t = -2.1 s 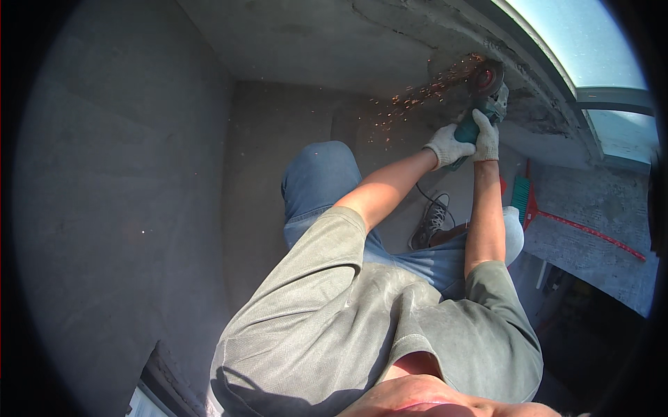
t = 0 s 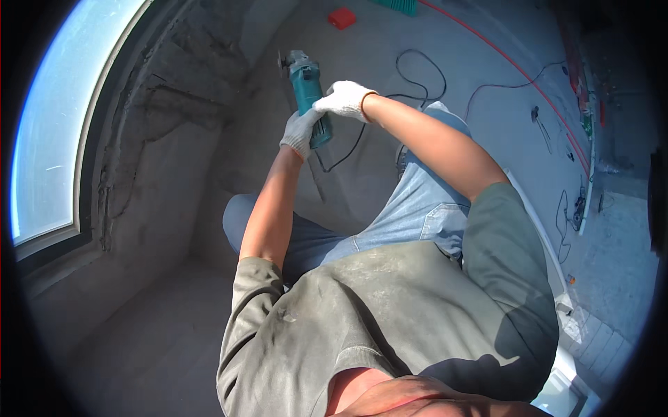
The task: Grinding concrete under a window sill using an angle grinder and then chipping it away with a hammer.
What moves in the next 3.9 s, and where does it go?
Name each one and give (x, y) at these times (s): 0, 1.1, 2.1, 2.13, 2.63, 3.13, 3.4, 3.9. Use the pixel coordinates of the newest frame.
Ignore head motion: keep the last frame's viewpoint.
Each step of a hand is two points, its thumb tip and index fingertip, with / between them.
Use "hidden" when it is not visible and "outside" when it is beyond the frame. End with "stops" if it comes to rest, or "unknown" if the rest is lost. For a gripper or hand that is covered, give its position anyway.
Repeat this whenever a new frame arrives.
teal angle grinder: (307, 94) (319, 72) (325, 82) stops
claw hammer with pale handle: (540, 124) (540, 124) (540, 124) (540, 124) (540, 124) (526, 135) (534, 143) (489, 135)
left hand: (321, 109)/(322, 109) (330, 101)/(313, 101) (278, 268)/(279, 266) (273, 280)/(276, 279) (440, 316)/(428, 322) (468, 341)/(461, 346) (458, 388)/(457, 397) (340, 351)/(341, 356)
right hand: (316, 109)/(331, 97) (377, 129)/(375, 126) (553, 167)/(546, 172) (556, 168)/(550, 174) (530, 146)/(533, 144) (523, 140)/(526, 143) (526, 142)/(527, 145) (502, 165)/(504, 168)

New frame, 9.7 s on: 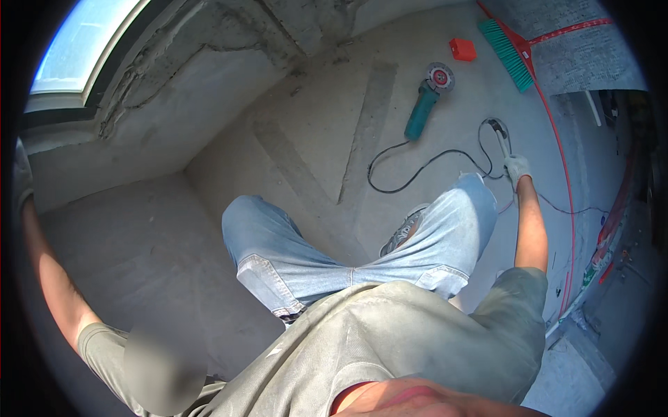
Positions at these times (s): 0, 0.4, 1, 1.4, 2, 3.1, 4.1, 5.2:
teal angle grinder: (426, 102) (426, 102) (426, 102) (426, 102) (426, 102) (420, 104) (472, 90) (451, 78)
claw hammer with pale handle: (504, 146) (518, 188) (521, 190) stops
right hand: (501, 158)/(500, 161) (507, 196)/(507, 200) (474, 104)/(473, 102) (385, 47)/(382, 46) (370, 13)/(371, 14) (405, 107)/(422, 116) (481, 83)/(446, 78) (443, 75)/(428, 73)

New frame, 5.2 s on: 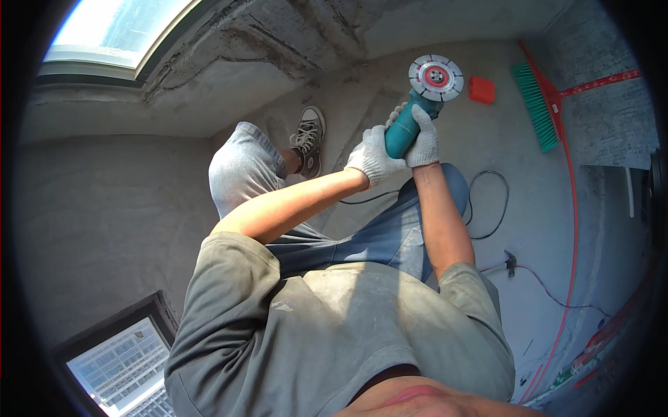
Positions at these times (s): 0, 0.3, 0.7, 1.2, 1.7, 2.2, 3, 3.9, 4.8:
teal angle grinder: (416, 113) (407, 114) (392, 108) (349, 80) (384, 93) (388, 81) (351, 74) (319, 71) (343, 77)
left hand: (402, 163)/(384, 134) (402, 167)/(383, 149) (409, 156)/(396, 155) (377, 120)/(380, 125) (361, 120)/(379, 129) (354, 114)/(373, 119) (366, 120)/(377, 123) (342, 114)/(364, 107) (356, 122)/(360, 108)
right hand: (415, 109)/(405, 106) (418, 106)/(396, 104) (415, 107)/(399, 111) (388, 84)/(385, 96) (395, 90)/(396, 104) (388, 78)/(394, 88) (411, 82)/(394, 90) (352, 80)/(361, 87) (340, 91)/(354, 90)

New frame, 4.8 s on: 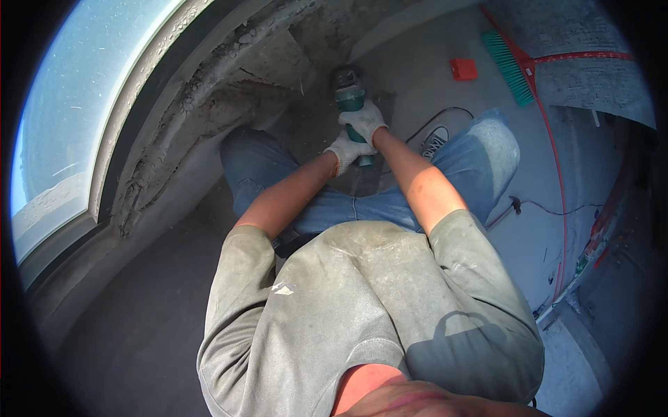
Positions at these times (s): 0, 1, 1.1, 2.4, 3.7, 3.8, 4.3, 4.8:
teal angle grinder: (353, 109) (354, 100) stops
left hand: (378, 152)/(366, 130) (381, 132)/(369, 115) stops
right hand: (342, 119)/(350, 111) (343, 104)/(348, 98) stops

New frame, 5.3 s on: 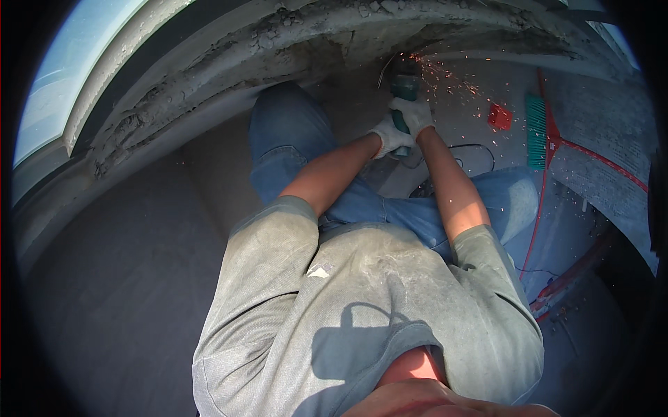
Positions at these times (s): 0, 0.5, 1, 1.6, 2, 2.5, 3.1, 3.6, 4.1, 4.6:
teal angle grinder: (404, 100) (405, 100) (404, 99) (407, 101) (433, 129) (429, 113) (423, 112) (426, 106) stops
left hand: (416, 146)/(410, 122) (417, 146)/(411, 121) (416, 146)/(411, 122) (418, 150)/(413, 124) (435, 180)/(432, 149) (435, 171)/(414, 123) (433, 171)/(410, 124) (432, 166)/(413, 116) stops
right hand: (391, 102)/(397, 99) (392, 102)/(398, 98) (394, 103)/(398, 95) (396, 104)/(399, 102) (421, 126)/(424, 122) (415, 114)/(421, 107) (409, 114)/(415, 108) (412, 111)/(416, 104) stops

